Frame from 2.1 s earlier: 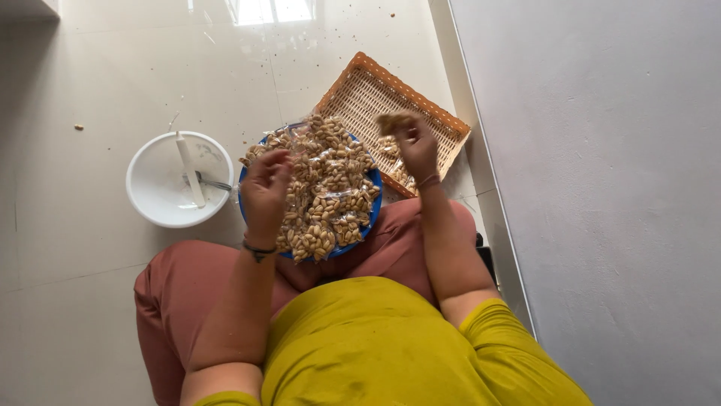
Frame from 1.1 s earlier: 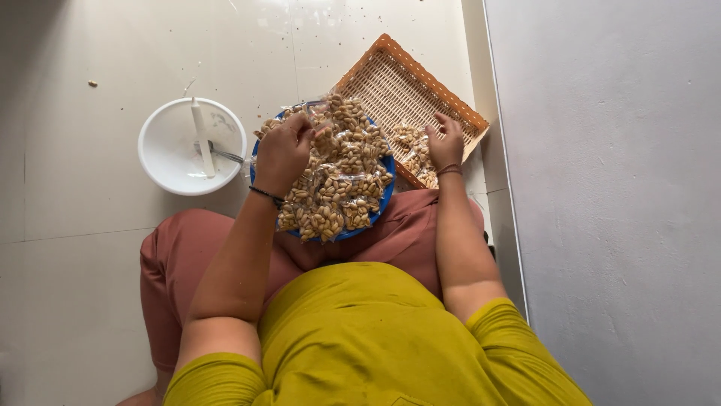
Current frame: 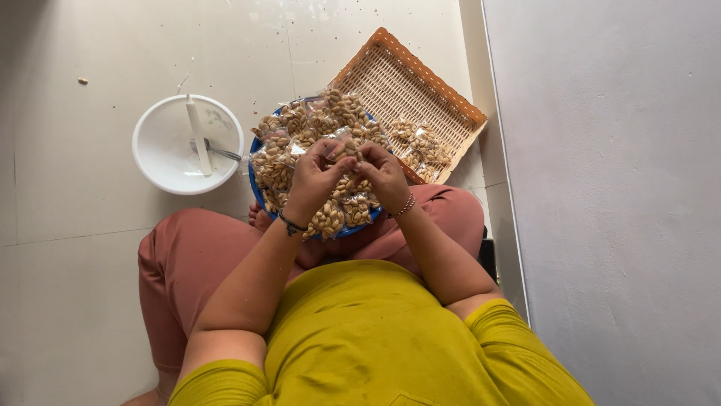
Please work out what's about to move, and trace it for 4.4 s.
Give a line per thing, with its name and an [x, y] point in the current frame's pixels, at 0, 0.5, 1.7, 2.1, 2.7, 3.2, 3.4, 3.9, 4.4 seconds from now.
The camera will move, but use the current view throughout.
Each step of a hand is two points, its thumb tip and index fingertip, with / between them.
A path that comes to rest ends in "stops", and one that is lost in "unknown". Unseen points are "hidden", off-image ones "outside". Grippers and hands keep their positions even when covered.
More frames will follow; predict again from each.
small clear packet of peanuts: [347, 148] [357, 141] [358, 149] [439, 132] [430, 141] [422, 137] [422, 137] [422, 137] hidden
small clear packet of peanuts: hidden hidden hidden hidden [288, 133] [303, 129] [314, 138] [338, 150] [353, 152]
left hand: [357, 158]/[349, 151] [349, 155]/[340, 148] [351, 150]/[348, 144] [294, 127]/[285, 108] [311, 166]/[312, 138] [292, 133]/[298, 126] [301, 136]/[310, 129] [340, 152]/[339, 143] [340, 151]/[348, 144]
right hand: [354, 164]/[351, 156] [359, 153]/[368, 143] [343, 164]/[349, 150] [442, 137]/[445, 138] [439, 141]/[448, 140] [424, 122]/[426, 115] [378, 147]/[372, 135] [341, 169]/[345, 156] [363, 152]/[359, 149]

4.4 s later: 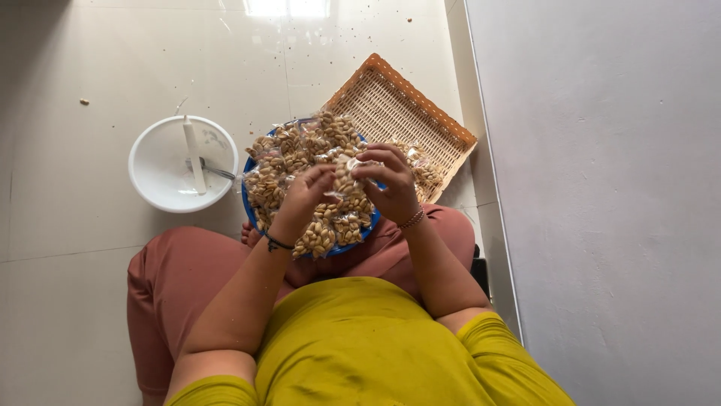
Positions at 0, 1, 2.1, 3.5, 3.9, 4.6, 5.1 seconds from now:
small clear packet of peanuts: [346, 174] [344, 167] [343, 172] [332, 163] [338, 177] [334, 164] [340, 171]
left hand: [333, 173]/[341, 166] [354, 185]/[334, 170] [348, 181]/[335, 158] [332, 173]/[325, 152] [335, 177]/[333, 170] [336, 173]/[324, 145] [340, 183]/[336, 170]
right hand: [356, 174]/[351, 171] [350, 173]/[357, 168] [341, 179]/[346, 176] [333, 189]/[338, 172] [338, 190]/[343, 170] [331, 198]/[337, 176] [345, 183]/[349, 174]

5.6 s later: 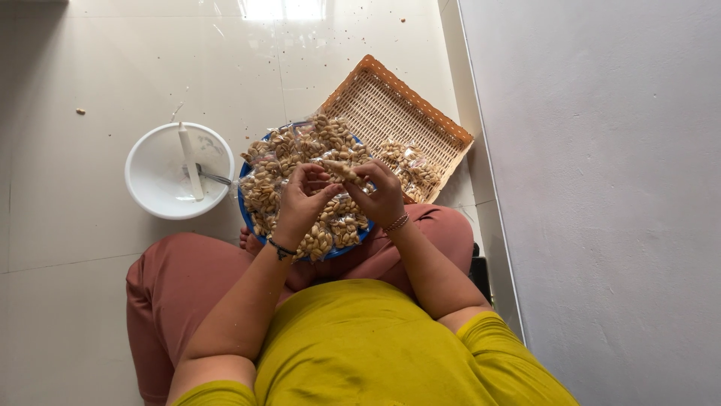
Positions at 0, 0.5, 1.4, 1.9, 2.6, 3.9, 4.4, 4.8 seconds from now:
small clear packet of peanuts: [341, 171] [326, 173] [331, 178] [415, 156] hidden hidden hidden hidden
left hand: [340, 187]/[322, 170] [333, 183]/[328, 168] [329, 179]/[329, 173] [300, 171]/[296, 157] [268, 163]/[269, 156] [316, 176]/[318, 173] [326, 180]/[311, 161] [317, 175]/[311, 157]
right hand: [344, 180]/[350, 171] [335, 188]/[339, 164] [330, 193]/[335, 173] [418, 162]/[422, 152] [381, 140]/[382, 125] [324, 178]/[325, 167] [325, 175]/[330, 170] [327, 179]/[331, 161]

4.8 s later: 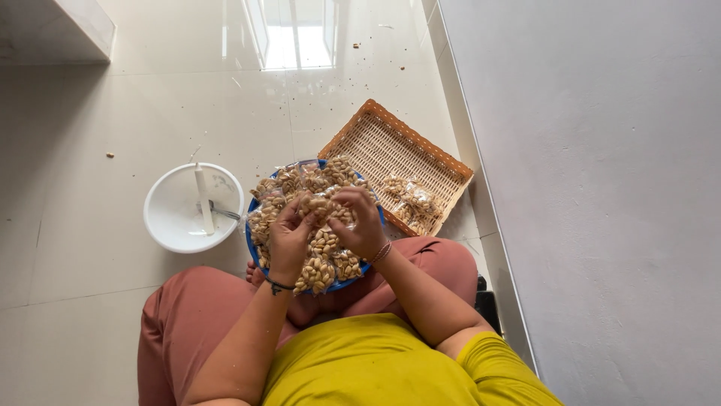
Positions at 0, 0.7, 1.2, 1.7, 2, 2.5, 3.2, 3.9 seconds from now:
small clear packet of peanuts: [318, 208] [312, 205] [327, 210] [326, 213] [380, 165] [427, 190] [425, 171] [425, 171]
left hand: [316, 211]/[311, 194] [313, 207]/[307, 191] [324, 211]/[322, 203] [328, 213]/[324, 210] [297, 205]/[292, 190] [268, 202]/[271, 192] [269, 200]/[272, 192] [297, 206]/[290, 192]
right hand: [326, 214]/[330, 197] [325, 221]/[318, 214] [328, 220]/[330, 207] [330, 218]/[328, 215] [391, 169]/[385, 169] [435, 183]/[431, 187] [367, 160]/[366, 157] [362, 166]/[360, 165]

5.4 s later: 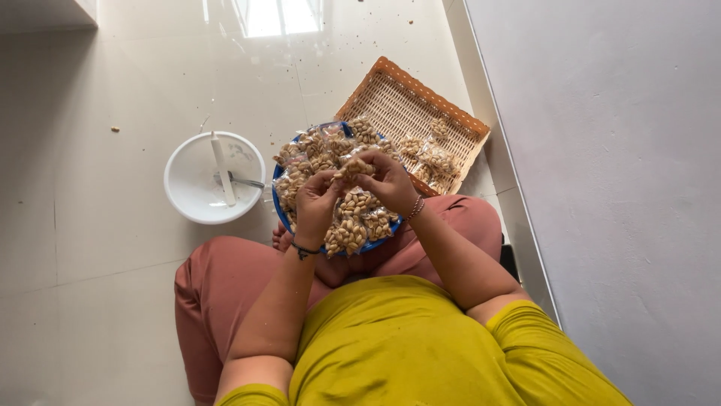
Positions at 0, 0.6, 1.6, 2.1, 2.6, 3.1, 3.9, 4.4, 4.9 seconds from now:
small clear packet of peanuts: [355, 168] [344, 162] [347, 161] [444, 123] [438, 146] hidden hidden hidden hidden
small clear packet of peanuts: hidden hidden hidden hidden hidden [382, 161] [377, 164] [348, 174] [344, 154]
left hand: [343, 178]/[344, 176] [335, 176]/[340, 169] [343, 173]/[343, 169] [322, 175]/[322, 169] [300, 171]/[301, 163] [302, 173]/[301, 164] [347, 189]/[334, 167] [349, 180]/[342, 164] [337, 164]/[339, 156]
right hand: [348, 175]/[347, 157] [354, 181]/[354, 151] [351, 182]/[352, 166] [413, 146]/[413, 134] [414, 151]/[415, 140] [395, 166]/[395, 145] [397, 160]/[394, 146] [356, 186]/[356, 170] [359, 157]/[353, 154]

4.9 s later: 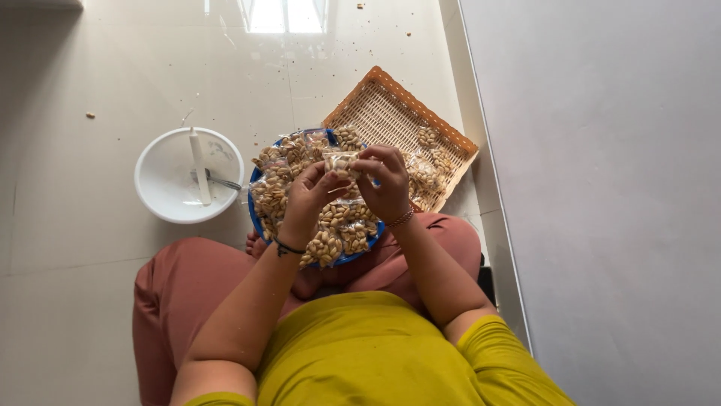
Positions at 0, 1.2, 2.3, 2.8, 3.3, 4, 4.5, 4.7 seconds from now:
small clear packet of peanuts: [341, 164] [352, 156] [405, 138] stops
small clear packet of peanuts: hidden hidden [348, 175] [343, 180] [335, 190] [332, 177] [337, 184] [367, 151]
left hand: [333, 172]/[335, 164] [332, 171]/[322, 150] [277, 168]/[273, 162] [347, 202]/[332, 176] [342, 198]/[334, 184] [330, 183]/[326, 175] [339, 188]/[335, 180] [339, 185]/[322, 159]
right hand: [356, 168]/[350, 164] [366, 155]/[364, 152] [347, 182]/[357, 167] [346, 178]/[346, 165] [339, 201]/[340, 185] [343, 196]/[338, 167] [337, 197]/[340, 184] [374, 161]/[379, 154]

